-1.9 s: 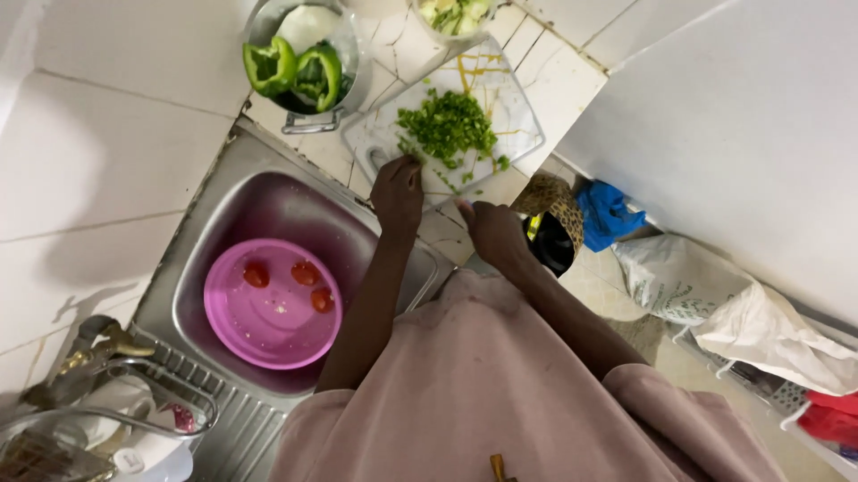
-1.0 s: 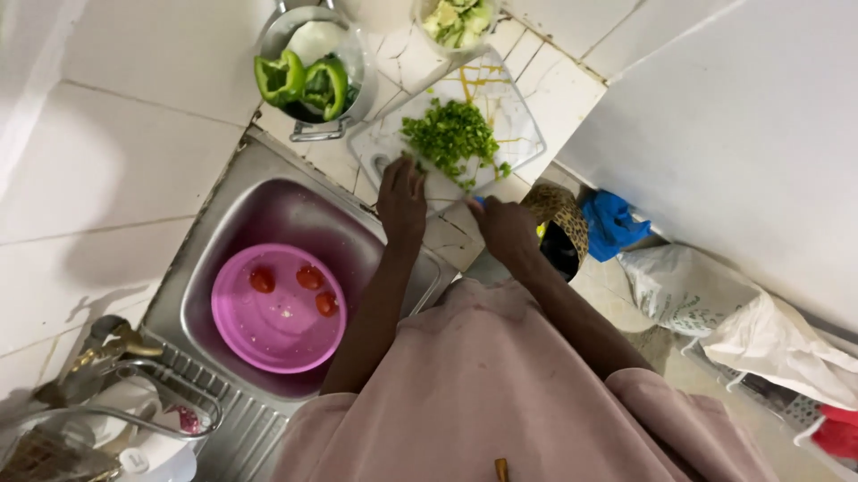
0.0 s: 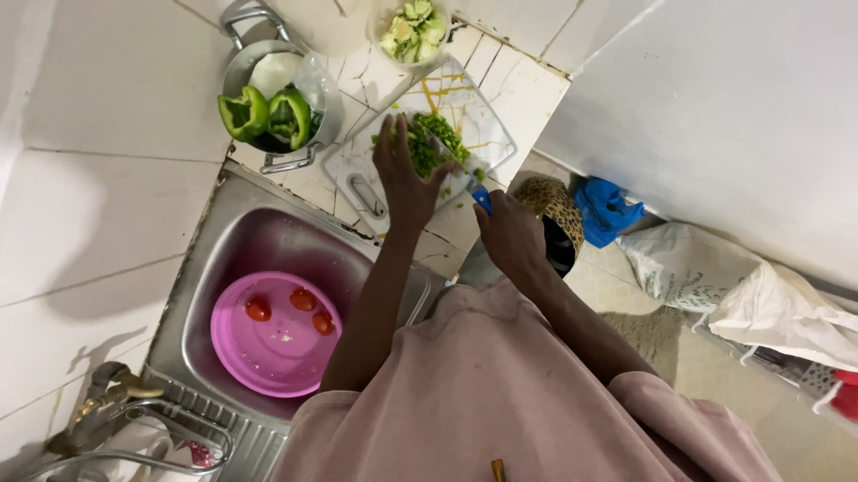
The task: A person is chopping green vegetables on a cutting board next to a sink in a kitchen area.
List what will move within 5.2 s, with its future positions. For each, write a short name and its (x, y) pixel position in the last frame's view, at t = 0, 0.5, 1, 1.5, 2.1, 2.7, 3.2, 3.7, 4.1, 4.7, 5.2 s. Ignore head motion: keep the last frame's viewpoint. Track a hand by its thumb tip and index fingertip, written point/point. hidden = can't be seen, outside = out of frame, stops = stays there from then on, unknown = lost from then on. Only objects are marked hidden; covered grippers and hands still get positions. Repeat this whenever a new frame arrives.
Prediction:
blue-handled kitchen knife: (466, 177) (484, 191) (486, 186) (494, 185) (497, 184) (511, 175) (510, 177) (511, 151) (491, 130) (487, 122) (437, 212)
left hand: (457, 166)/(398, 115) (431, 140)/(388, 107) (475, 162)/(410, 111) (437, 137)/(388, 106) (447, 143)/(388, 105) (484, 142)/(421, 93) (464, 188)/(403, 130) (414, 161)/(376, 121) (407, 156)/(380, 114) (433, 177)/(402, 131) (373, 186)/(366, 172)
right hand: (475, 205)/(491, 208) (487, 218)/(511, 216) (495, 215)/(512, 206) (506, 216)/(521, 208) (510, 219)/(524, 204) (527, 213)/(530, 211) (523, 216)/(530, 205) (515, 195)/(530, 190) (499, 171)/(507, 160) (494, 163)/(504, 153) (458, 235)/(460, 227)

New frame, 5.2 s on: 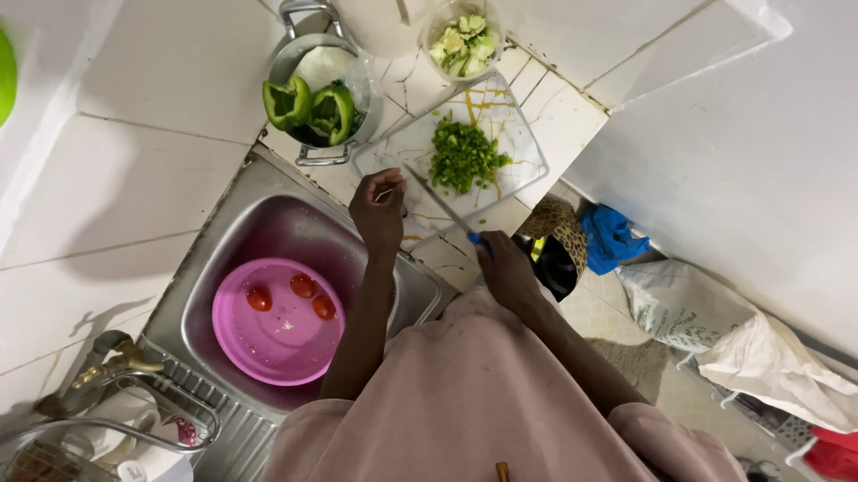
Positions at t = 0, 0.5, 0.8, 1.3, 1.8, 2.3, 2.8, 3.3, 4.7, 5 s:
blue-handled kitchen knife: (457, 221) (479, 196) (481, 202) (506, 206) (529, 203) (529, 202) (484, 221) (442, 219) (476, 200) (488, 203)
left hand: (400, 187)/(396, 172) (433, 219)/(416, 202) (438, 232)/(418, 211) (412, 144)/(414, 117) (442, 143)/(463, 131) (446, 139)/(461, 126) (424, 158)/(435, 146) (397, 186)/(398, 166) (469, 194)/(419, 149) (482, 179)/(420, 136)
right hand: (476, 246)/(477, 239) (493, 214)/(506, 214) (495, 222)/(509, 217) (522, 240)/(523, 234) (536, 243)/(536, 241) (543, 241)/(538, 241) (493, 253)/(498, 237) (453, 251)/(465, 236) (492, 236)/(496, 209) (508, 239)/(509, 212)

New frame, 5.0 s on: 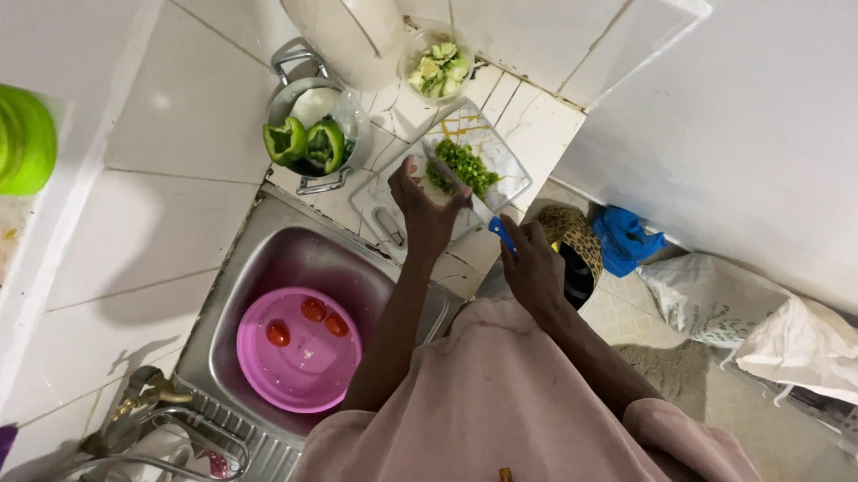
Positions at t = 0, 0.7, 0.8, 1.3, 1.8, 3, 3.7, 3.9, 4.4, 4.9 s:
blue-handled kitchen knife: (481, 210) (511, 221) (509, 223) (528, 216) (505, 232) (506, 217) (502, 223) (483, 221) (464, 218) (450, 207)
green bell pepper half: (284, 141) (284, 141) (284, 141) (284, 141) (284, 141) (284, 137) (411, 215) (430, 211) stops
left hand: (471, 187)/(410, 156) (450, 168)/(448, 158) (465, 167)/(454, 153) (470, 182)/(452, 170) (497, 187)/(441, 143) (310, 145)/(260, 123) (419, 231)/(418, 199) (434, 234)/(431, 210) (440, 225)/(442, 210) (434, 228)/(444, 210)
right hand: (505, 242)/(503, 215) (539, 257)/(537, 235) (536, 259)/(535, 237) (546, 254)/(526, 253) (526, 260)/(522, 287) (532, 256)/(514, 252) (499, 262)/(497, 252) (492, 260)/(499, 241) (470, 237)/(473, 233) (461, 222)/(480, 239)

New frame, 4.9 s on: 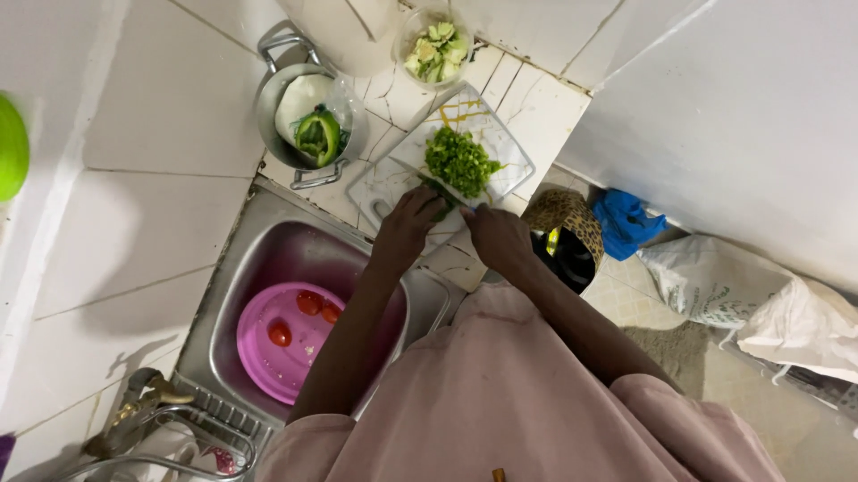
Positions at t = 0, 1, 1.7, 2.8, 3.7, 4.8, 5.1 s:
blue-handled kitchen knife: (450, 197) (451, 196) (455, 198) (447, 196) (447, 201) (462, 215) (456, 213)
right hand: (462, 213)/(482, 229) (453, 209)/(481, 234) (455, 206)/(481, 231) (449, 204)/(476, 233) (456, 207)/(481, 237) (475, 220)/(499, 249) (464, 218)/(490, 247)

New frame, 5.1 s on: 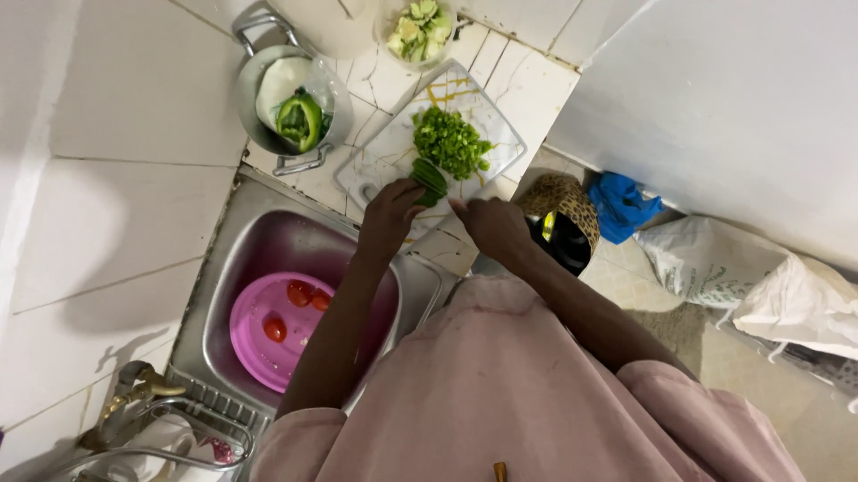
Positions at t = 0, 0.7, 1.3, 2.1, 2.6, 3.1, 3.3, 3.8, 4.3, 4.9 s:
blue-handled kitchen knife: (442, 195) (431, 192) (440, 202) (419, 183) (434, 197) (436, 197) (415, 184) (431, 199) (433, 203) (419, 194)
left hand: (427, 204)/(425, 187) (424, 203)/(420, 187) (422, 203)/(420, 186) (420, 193)/(417, 183) (421, 198)/(417, 188) (415, 193)/(417, 196) (413, 190)/(415, 193) (418, 196)/(417, 195) stops
right hand: (450, 200)/(478, 229) (433, 198)/(463, 225) (445, 206)/(472, 236) (422, 188)/(455, 215) (440, 204)/(473, 230) (444, 205)/(475, 230) (417, 191)/(450, 217) (432, 205)/(465, 230) (437, 211)/(470, 235) (419, 202)/(451, 223)

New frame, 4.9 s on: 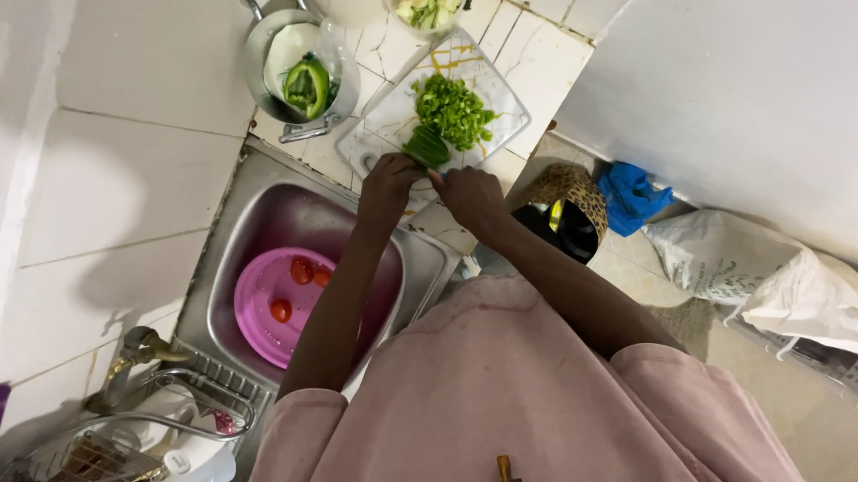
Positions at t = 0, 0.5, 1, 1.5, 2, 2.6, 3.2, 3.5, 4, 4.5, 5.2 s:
blue-handled kitchen knife: (424, 166) (431, 176) (440, 184) (431, 180) (443, 183) (417, 171) (424, 178) (434, 179) (410, 164) (425, 178) (431, 179)
left hand: (417, 170)/(423, 174) (416, 171)/(422, 174) (416, 174)/(418, 176) (415, 170)/(420, 176) (404, 178)/(415, 174) (403, 174)/(414, 171) (400, 169)/(410, 169) stops
right hand: (424, 173)/(456, 198) (434, 184)/(466, 210) (445, 193)/(477, 223) (436, 191)/(467, 219) (445, 191)/(480, 214) (418, 178)/(453, 204) (422, 184)/(456, 208) (440, 190)/(474, 215) (410, 169)/(443, 194) (425, 183)/(459, 208) (431, 185)/(467, 214)

